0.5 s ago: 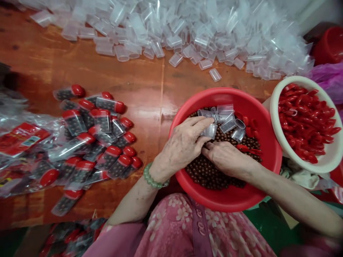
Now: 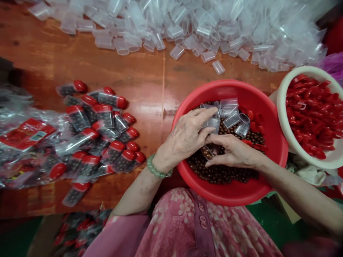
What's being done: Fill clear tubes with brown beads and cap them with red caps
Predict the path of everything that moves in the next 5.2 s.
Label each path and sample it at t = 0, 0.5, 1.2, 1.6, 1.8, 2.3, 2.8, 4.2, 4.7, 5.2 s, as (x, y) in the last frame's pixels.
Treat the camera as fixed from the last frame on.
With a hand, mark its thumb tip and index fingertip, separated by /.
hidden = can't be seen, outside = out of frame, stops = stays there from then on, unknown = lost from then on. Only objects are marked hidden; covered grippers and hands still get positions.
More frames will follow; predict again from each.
clear plastic tube: (209, 151) (224, 146) (225, 147) (210, 133) (214, 139) (220, 142) (217, 142) (213, 155) (210, 149) (206, 146)
red cap: (247, 143) (247, 143) (247, 143) (247, 143) (247, 143) (243, 142) (250, 134) (218, 142) (215, 140) (213, 133)
left hand: (212, 129)/(218, 112) (218, 129)/(222, 118) (232, 161)/(240, 135) (223, 147)/(225, 137) (226, 152)/(226, 142) (233, 155)/(231, 139) (231, 159)/(229, 139) (222, 133)/(228, 147) (219, 130)/(223, 139) (207, 120)/(229, 138)
right hand: (203, 168)/(198, 152) (219, 164)/(212, 141) (226, 164)/(214, 151) (239, 143)/(230, 132) (261, 132)/(253, 125) (246, 143)/(241, 140) (255, 136)/(244, 127) (221, 151)/(211, 142) (214, 146)/(217, 124) (213, 143)/(206, 132)

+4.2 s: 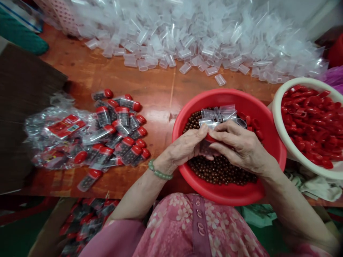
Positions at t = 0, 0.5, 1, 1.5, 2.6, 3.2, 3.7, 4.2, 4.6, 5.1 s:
clear plastic tube: (206, 148) (205, 144) (204, 141) (209, 139) (209, 140) (111, 121) (114, 125) stops
red cap: (211, 137) (209, 136) (207, 129) (213, 131) (209, 132) (113, 111) (110, 117) stops
clear plastic tube: hidden hidden hidden hidden hidden (225, 123) (210, 126) (211, 140) (207, 143) (197, 154)
left hand: (212, 126)/(221, 143) (210, 124)/(217, 136) (200, 115)/(222, 135) (216, 142)/(226, 136) (219, 136)/(212, 141) (122, 119)/(108, 101) (182, 122)/(186, 112) (197, 131)/(202, 126) (195, 132)/(200, 133) (194, 127)/(201, 130)
right hand: (213, 144)/(204, 136) (208, 141)/(210, 122) (206, 138)/(201, 127) (213, 135)/(209, 127) (201, 144)/(203, 123) (225, 130)/(225, 120) (211, 133)/(213, 123) (224, 137)/(223, 136) (213, 154)/(210, 158) (197, 158)/(194, 155)

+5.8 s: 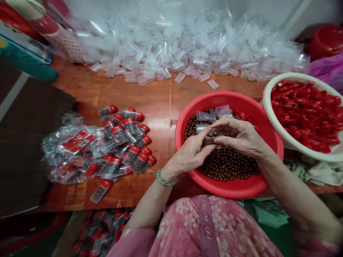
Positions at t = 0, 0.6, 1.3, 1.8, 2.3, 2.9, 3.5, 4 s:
clear plastic tube: (212, 138) (209, 135) (210, 134) (206, 133) (206, 134) (207, 134) (204, 131) (204, 130)
red cap: hidden hidden (247, 127) (245, 128) (220, 133) (215, 116) (223, 126) hidden
left hand: (215, 150)/(220, 127) (217, 143)/(221, 135) (216, 139)/(218, 134) (214, 137)/(215, 130) (215, 137)/(216, 135) (214, 136)/(216, 136) (212, 134)/(214, 134) (212, 134)/(213, 135)
right hand: (213, 141)/(209, 129) (248, 111)/(246, 108) (246, 135)/(249, 135) (242, 133)/(246, 133) (221, 136)/(218, 131) (216, 117)/(208, 113) (226, 129)/(216, 125) (223, 129)/(212, 127)

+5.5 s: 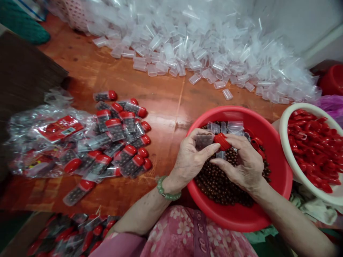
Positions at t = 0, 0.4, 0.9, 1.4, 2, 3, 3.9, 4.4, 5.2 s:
clear plastic tube: (204, 141) (206, 140) (207, 142) (209, 144) (210, 144) (216, 152) (218, 157) (214, 149) (213, 150)
red cap: (222, 141) (225, 145) (226, 149) (229, 147) (226, 140) (225, 143) (227, 148) (219, 139) (217, 141)
left hand: (223, 145)/(213, 138) (225, 142)/(216, 138) (227, 145)/(221, 140) (226, 146)/(225, 142) (225, 148)/(221, 141) (236, 157)/(227, 160) (238, 159)/(224, 170) (231, 150)/(222, 164) (232, 150)/(227, 162)
right hand: (212, 158)/(219, 142) (220, 153)/(220, 146) (221, 156)/(220, 153) (223, 155)/(229, 139) (223, 148)/(230, 134) (230, 149)/(221, 139) (228, 153)/(219, 143) (212, 157)/(215, 127) (211, 164)/(218, 132)

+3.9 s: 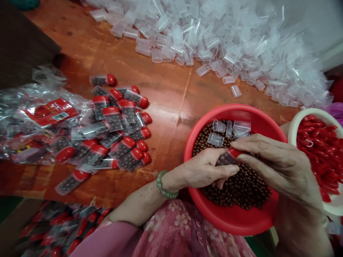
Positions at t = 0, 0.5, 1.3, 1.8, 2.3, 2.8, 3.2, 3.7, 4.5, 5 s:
clear plastic tube: (226, 160) (221, 151) (227, 150) (158, 139) (128, 126) (86, 108) stops
red cap: (236, 152) (227, 141) (230, 141) (158, 128) (132, 118) (99, 104) stops
clear plastic tube: (224, 163) (224, 163) (224, 163) (224, 163) (221, 155) (221, 156) (213, 188) (218, 172) (220, 161) (225, 158)
left hand: (251, 167)/(230, 175) (246, 156)/(230, 168) (243, 155)/(234, 166) (166, 140)/(169, 142) unknown
right hand: (237, 157)/(229, 146) (217, 159)/(228, 128) (215, 165)/(230, 134) (222, 159)/(231, 123) (223, 158)/(230, 154) (222, 151)/(224, 154) (210, 177)/(219, 182) (220, 165)/(220, 173) (253, 153)/(242, 151) (258, 154)/(258, 152)

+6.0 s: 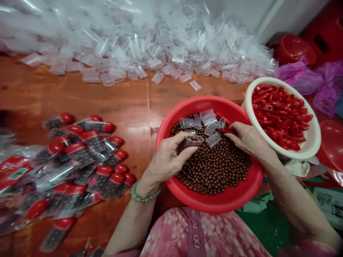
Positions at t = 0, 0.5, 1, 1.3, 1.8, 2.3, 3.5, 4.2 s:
clear plastic tube: (192, 141) (193, 146) (191, 142) (192, 142) (179, 137) (180, 138) stops
red cap: (227, 131) (205, 136) (217, 146) (212, 134) (195, 137) (201, 142) (184, 118) (184, 129)
left hand: (199, 148)/(199, 140) (200, 150)/(200, 150) (198, 147)/(201, 147) (198, 148)/(200, 144) (197, 141)/(192, 134) (198, 139)/(192, 140) (181, 128)/(194, 131) (193, 140)/(193, 139)
right hand: (227, 134)/(228, 132) (210, 142)/(199, 133) (225, 150)/(211, 143) (216, 138)/(207, 131) (195, 142)/(193, 136) (207, 144)/(205, 132) (184, 119)/(183, 110) (187, 135)/(178, 126)

